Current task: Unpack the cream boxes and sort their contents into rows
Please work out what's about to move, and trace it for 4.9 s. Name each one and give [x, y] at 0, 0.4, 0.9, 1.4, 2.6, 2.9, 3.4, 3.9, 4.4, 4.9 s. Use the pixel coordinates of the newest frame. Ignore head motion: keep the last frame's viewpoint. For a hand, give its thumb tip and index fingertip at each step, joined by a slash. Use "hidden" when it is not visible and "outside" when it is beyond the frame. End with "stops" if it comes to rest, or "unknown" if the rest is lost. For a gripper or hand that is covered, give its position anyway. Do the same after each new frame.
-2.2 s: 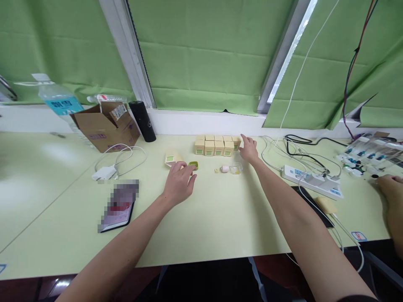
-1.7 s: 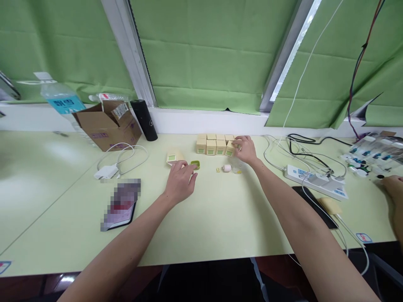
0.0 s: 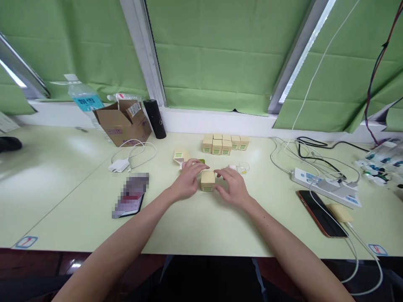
small cream cardboard box: [208, 180] [213, 181] [214, 176] [216, 177] [217, 181] [216, 176] [217, 177] [219, 179] [217, 176] [216, 181]
left hand: [195, 179]/[209, 169] [210, 187]/[211, 175] [213, 182]/[212, 170] [205, 180]/[215, 174] [206, 183]/[215, 177] [212, 184]/[213, 171] [211, 184]/[216, 167] [214, 186]/[218, 176] [214, 183]/[210, 164] [205, 180]/[216, 175]
right hand: [214, 184]/[213, 175] [223, 179]/[218, 170] [218, 179]/[218, 167] [218, 183]/[218, 164] [222, 187]/[221, 166] [231, 174]/[231, 161] [228, 170]/[228, 180] [224, 176]/[219, 174] [222, 179]/[220, 175] [221, 185]/[220, 186]

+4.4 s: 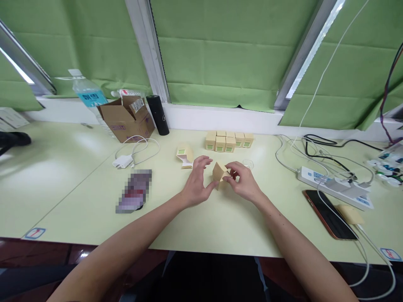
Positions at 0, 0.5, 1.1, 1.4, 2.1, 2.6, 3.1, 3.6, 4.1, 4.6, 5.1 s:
small cream cardboard box: [220, 174] [219, 179] [218, 179] [217, 178] [216, 173] [206, 170] [209, 172] [207, 167] [215, 167] [231, 157] [228, 162]
green plastic lid: hidden hidden [221, 179] [221, 178] [227, 168] [225, 175] [222, 178] stops
clear plastic cup: hidden hidden hidden hidden [223, 172] [224, 181] [223, 184] stops
left hand: [217, 180]/[213, 161] [207, 177]/[219, 172] [214, 178]/[213, 182] [215, 179]/[220, 172] [219, 185]/[214, 165] [211, 178]/[203, 159] [211, 171]/[202, 154] [212, 169]/[195, 156] [215, 179]/[207, 159] [209, 170]/[202, 154] [214, 173]/[210, 158]
right hand: [225, 177]/[223, 172] [224, 183]/[223, 184] [226, 174]/[218, 175] [225, 175]/[218, 176] [234, 161]/[233, 164] [230, 169]/[229, 172] [227, 173]/[224, 166] [214, 183]/[217, 167] [218, 179]/[220, 162] [233, 168]/[232, 158] [232, 173]/[227, 162]

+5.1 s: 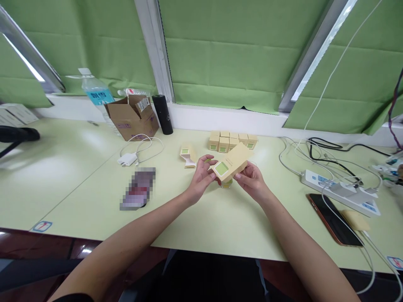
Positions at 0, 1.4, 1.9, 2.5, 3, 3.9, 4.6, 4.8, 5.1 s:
small cream cardboard box: [232, 163] [229, 163] [229, 163] [227, 165] [228, 166] [172, 156] [174, 148] stops
left hand: [218, 173]/[213, 158] [221, 187]/[214, 165] [220, 176]/[216, 164] [226, 180]/[218, 164] [223, 174]/[219, 180] [170, 153]/[162, 157] [184, 156]/[181, 144] [192, 168]/[195, 153] [185, 165]/[193, 157]
right hand: [236, 174]/[231, 163] [233, 170]/[233, 157] [232, 168]/[231, 157] [231, 168]/[227, 163] [229, 169]/[229, 168] [239, 161]/[237, 159] stops

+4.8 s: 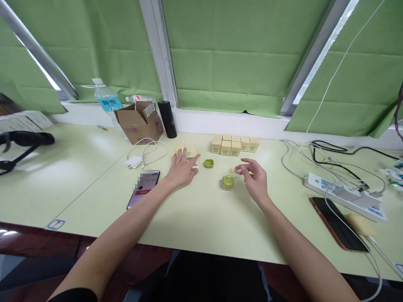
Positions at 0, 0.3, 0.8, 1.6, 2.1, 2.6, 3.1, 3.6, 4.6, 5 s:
green plastic lid: [228, 180] [228, 180] [227, 180] [234, 171] [221, 167] [215, 164] [215, 164] [216, 165] [225, 169] [222, 171]
clear plastic cup: [228, 186] [228, 186] [228, 186] [227, 182] [228, 183] [249, 170] [264, 168] stops
small gold ring handle: [231, 172] [231, 172] [233, 170] [237, 166] hidden hidden hidden hidden hidden hidden
left hand: [195, 170]/[198, 156] [189, 168]/[196, 160] [215, 182]/[221, 166] [228, 189]/[226, 175] [221, 171]/[219, 162] [216, 166]/[212, 159] [217, 167]/[213, 159] [217, 167]/[213, 159] [225, 176]/[222, 171] [221, 174]/[222, 164]
right hand: [241, 165]/[240, 162] [241, 166]/[240, 162] [234, 177]/[230, 175] [237, 166]/[237, 170] [232, 172]/[231, 172] [251, 166]/[246, 167] [274, 173]/[266, 173] [273, 172]/[265, 171] [229, 178]/[225, 170] [230, 179]/[225, 170]

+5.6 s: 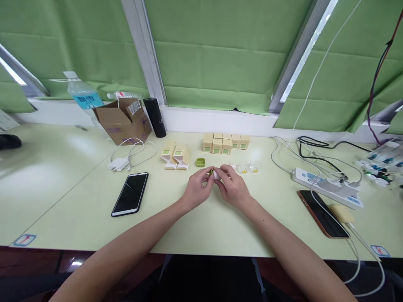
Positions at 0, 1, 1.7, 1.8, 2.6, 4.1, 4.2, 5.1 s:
green plastic lid: [212, 173] [213, 174] [210, 166] [210, 166] [211, 168] [224, 174] [223, 175] [220, 178]
small pale pink insert: [216, 175] [219, 173] [236, 168] [234, 171] [231, 174] hidden hidden hidden
left hand: [214, 176]/[216, 168] [215, 181]/[217, 170] [208, 171]/[208, 161] [208, 171]/[207, 161] [209, 173]/[209, 162] [213, 174]/[214, 168] [215, 175]/[216, 171] [219, 176]/[215, 178]
right hand: [217, 179]/[213, 169] [220, 176]/[217, 170] [235, 169]/[235, 166] [235, 173]/[233, 169] [235, 177]/[233, 171] [227, 178]/[223, 167] [226, 180]/[222, 168] [225, 181]/[218, 170]

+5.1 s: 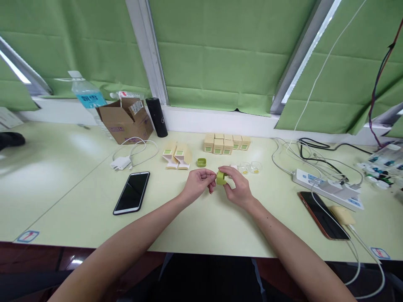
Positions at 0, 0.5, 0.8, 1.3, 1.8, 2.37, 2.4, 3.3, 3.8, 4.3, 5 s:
green plastic lid: [220, 178] [220, 179] [220, 179] [219, 174] [218, 176] [218, 176] [218, 176] [202, 162] [200, 160] [201, 162] [207, 165]
small gold ring handle: [215, 176] [214, 177] [214, 177] [213, 173] [212, 175] [218, 173] [219, 173] [228, 170] hidden hidden [223, 169]
left hand: [220, 176]/[216, 178] [220, 176]/[215, 179] [219, 177]/[215, 179] [216, 172]/[219, 173] [217, 175]/[216, 178] [216, 176]/[221, 169] [216, 175]/[221, 170] [207, 165]/[199, 157] [201, 162]/[198, 159] [197, 164]/[194, 166] [203, 168]/[197, 167]
right hand: [226, 181]/[219, 171] [226, 181]/[218, 171] [226, 181]/[217, 170] [227, 177]/[218, 165] [225, 179]/[217, 167] [223, 179]/[217, 167] [222, 179]/[217, 167] [231, 169]/[227, 171] [225, 168]/[221, 171] [208, 164]/[206, 166] [228, 175]/[223, 179]

